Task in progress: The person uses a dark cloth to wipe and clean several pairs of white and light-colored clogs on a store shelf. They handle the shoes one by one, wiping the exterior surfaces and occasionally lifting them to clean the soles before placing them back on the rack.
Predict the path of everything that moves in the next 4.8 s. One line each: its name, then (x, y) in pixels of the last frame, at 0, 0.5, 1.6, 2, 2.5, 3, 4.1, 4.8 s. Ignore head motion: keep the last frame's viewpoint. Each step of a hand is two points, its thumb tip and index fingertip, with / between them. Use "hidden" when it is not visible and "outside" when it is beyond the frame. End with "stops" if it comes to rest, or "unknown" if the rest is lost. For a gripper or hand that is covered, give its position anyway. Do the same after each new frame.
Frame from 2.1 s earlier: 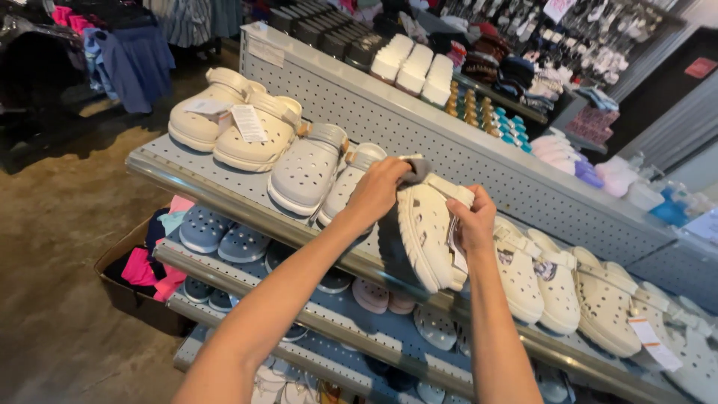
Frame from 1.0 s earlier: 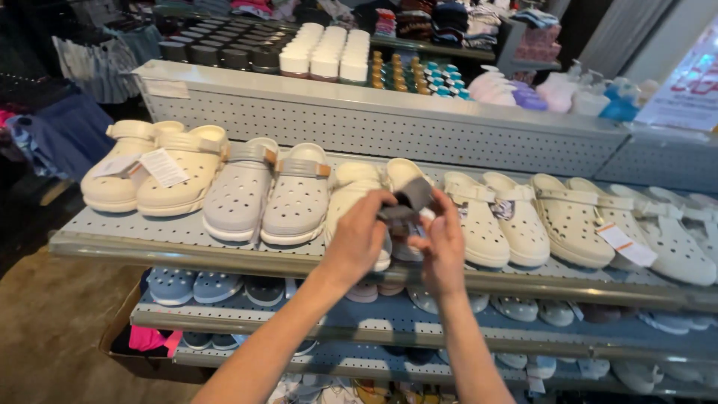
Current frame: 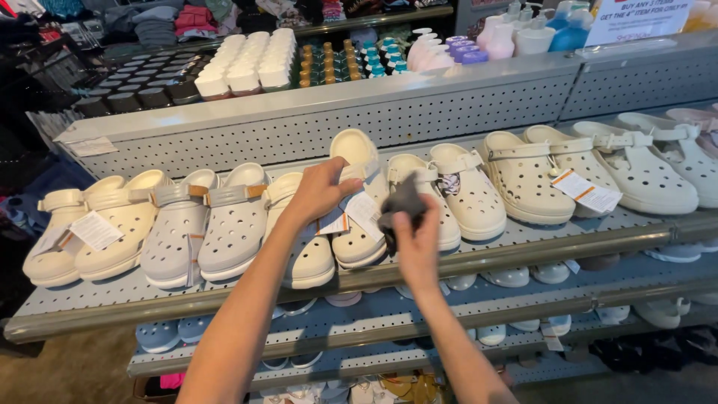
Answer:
dark gray cloth: (403, 204) (370, 159) (355, 146) (356, 145) (316, 147) hidden (352, 167) (356, 135)
cream clog with tags: (358, 204) (353, 195) (342, 211) (345, 221) stops
left hand: (361, 186)/(349, 176) (352, 191)/(346, 179) (350, 187)/(342, 189) (324, 168)/(325, 152) (327, 152)/(304, 114) (343, 181)/(356, 175) (343, 168)/(346, 160) (343, 134)/(343, 123)
right hand: (400, 214)/(416, 194) (386, 158)/(389, 138) (370, 140)/(371, 119) (367, 147)/(374, 129) (354, 138)/(350, 143) (329, 200)/(336, 180) (334, 195)/(348, 174) (334, 199)/(347, 180)

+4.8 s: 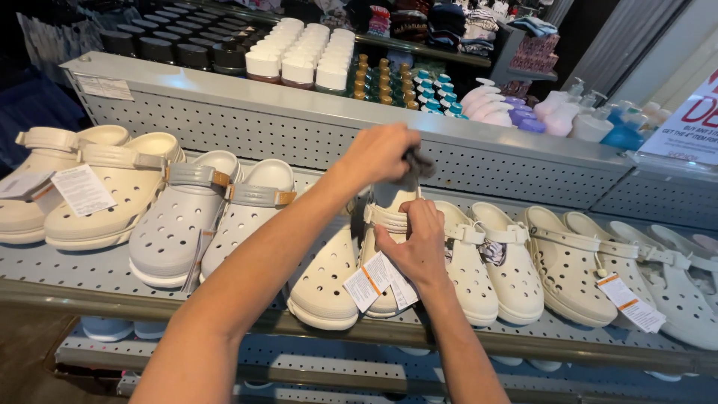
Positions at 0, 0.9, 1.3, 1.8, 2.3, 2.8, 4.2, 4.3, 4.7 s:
dark gray cloth: (415, 165) (370, 150) (333, 132) (344, 165) (317, 148) (286, 198) (269, 271) (268, 238) (257, 215)
cream clog: (329, 275) (329, 275) (322, 259) (324, 249) (330, 241) (327, 244) (339, 246) stops
left hand: (402, 159)/(405, 148) (358, 151)/(364, 142) (323, 135)/(323, 119) (341, 168)/(344, 159) (312, 142)/(308, 135) (278, 202)/(275, 188) (250, 261)/(274, 250) (253, 251)/(277, 238) (242, 247)/(254, 214)
right hand: (379, 229)/(400, 213) (360, 216)/(384, 187) (331, 247)/(337, 203) (333, 246)/(347, 208) (338, 222)/(345, 191) (318, 238)/(332, 195) (262, 306)/(264, 299) (264, 308)/(265, 301) (254, 292)/(266, 270)

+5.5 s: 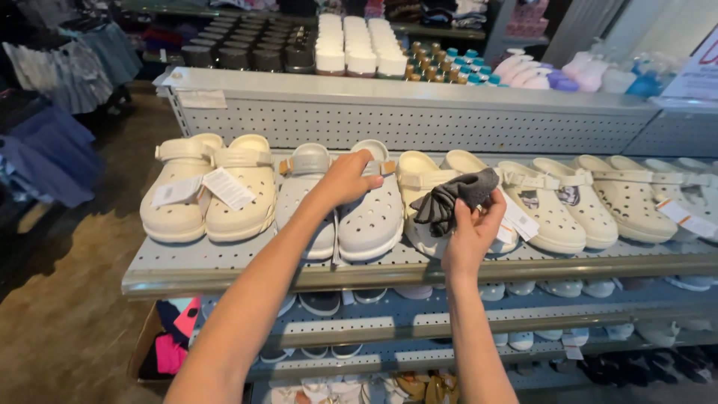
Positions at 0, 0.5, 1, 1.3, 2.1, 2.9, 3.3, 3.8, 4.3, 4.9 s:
dark gray cloth: (454, 199) (388, 174) (361, 228) (392, 188) (284, 151) (349, 199) (346, 88) (372, 146) (337, 105) (371, 157)
light gray clog with tag: (369, 208) (363, 187) (366, 194) (362, 210) (364, 200) (365, 193) (359, 189) (363, 192) (368, 174) (372, 208)
left hand: (380, 183)/(369, 166) (369, 171)/(360, 157) (378, 175)/(368, 158) (377, 167)/(376, 148) (278, 157)/(270, 113) (324, 206)/(349, 186) (332, 115)/(342, 84) (360, 134)/(363, 128) (334, 120)/(348, 98) (343, 165)/(369, 142)
right hand: (458, 199)/(485, 181) (399, 206)/(391, 179) (380, 250)/(367, 222) (389, 195)/(389, 174) (348, 172)/(367, 173) (376, 168)/(377, 171) (346, 197)/(365, 180) (345, 191)/(365, 178) (358, 170)/(382, 162) (397, 123)/(375, 151)

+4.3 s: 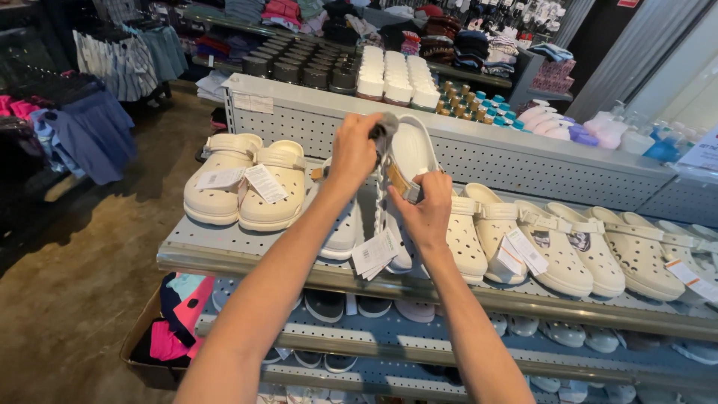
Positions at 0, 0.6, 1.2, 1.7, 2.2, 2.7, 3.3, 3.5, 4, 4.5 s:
dark gray cloth: (383, 132) (405, 182) (361, 229) (357, 230) (317, 160) (324, 206) (303, 155) (355, 203) (473, 352) outside
light gray clog with tag: (403, 196) (397, 229) (407, 238) stops
light gray clog: (338, 219) (338, 219) (333, 205) (338, 207) (341, 212) (331, 170) (327, 316) outside outside outside
left hand: (377, 144)/(393, 127) (379, 185)/(406, 168) (352, 239)/(363, 226) (351, 239)/(355, 231) (317, 169)/(318, 159) (323, 219)/(326, 206) (329, 177)/(292, 131) (366, 221)/(346, 185) (481, 369)/(470, 335) outside
right hand: (393, 192)/(416, 188) (432, 155)/(406, 178) (369, 172)/(360, 159) (361, 187)/(354, 169) (349, 202)/(357, 180) (359, 181)/(375, 164) (367, 296)/(372, 279) (404, 367)/(414, 343) outside outside

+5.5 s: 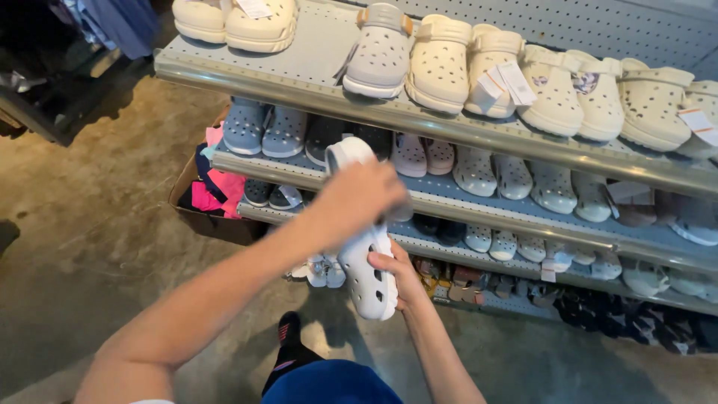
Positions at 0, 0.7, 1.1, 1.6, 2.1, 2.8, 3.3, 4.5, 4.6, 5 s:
dark gray cloth: (398, 205) (362, 212) (393, 297) (372, 185) (368, 164) (383, 263) (327, 188) (321, 5) (317, 6) outside
light gray clog: (362, 233) (372, 232) (404, 233) (391, 254) (400, 245) (392, 207) (341, 172) (290, 4) (290, 5) outside
cream clog with white tag: (261, 20) (261, 20) (261, 20) (261, 20) (261, 20) (261, 20) (261, 20) (261, 20) (261, 20) (286, 22)
left hand: (387, 204)/(397, 199) (390, 264)/(397, 259) (375, 311)/(389, 310) (351, 190)/(388, 180) (351, 174)/(377, 156) (366, 269)/(392, 254) (321, 188)/(321, 161) (333, 0)/outside outside outside
right hand: (372, 257)/(363, 236) (404, 245)/(383, 230) (442, 250)/(402, 234) (428, 266)/(380, 249) (432, 258)/(393, 239) (426, 223)/(391, 211) (380, 185)/(340, 169) (291, 41)/(302, 21) (294, 35)/(305, 22) (253, 39)/(256, 22)

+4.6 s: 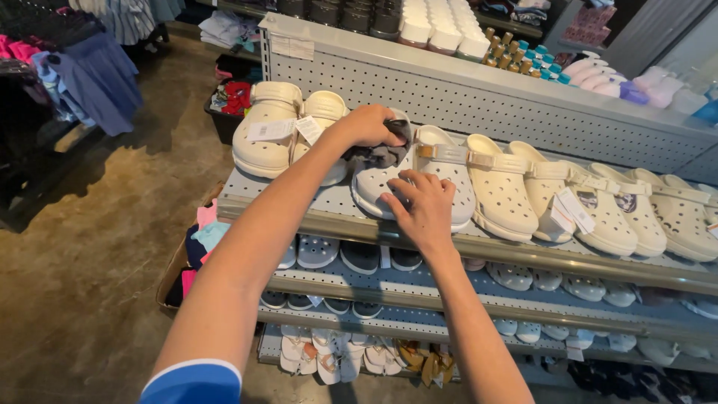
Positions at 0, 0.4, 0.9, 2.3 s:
dark gray cloth: (381, 148) (347, 112) (330, 110) (370, 231)
light gray clog: (380, 171) (396, 167) (396, 167) hidden
cream clog with white tag: (319, 132) (336, 152) (347, 143) (396, 143)
left hand: (397, 146)/(391, 128) (345, 107)/(342, 97) (350, 109)/(348, 104) (345, 225)/(376, 212)
right hand: (383, 198)/(393, 184) (343, 206)/(347, 189) (363, 196)/(378, 175) (438, 174)/(403, 146)

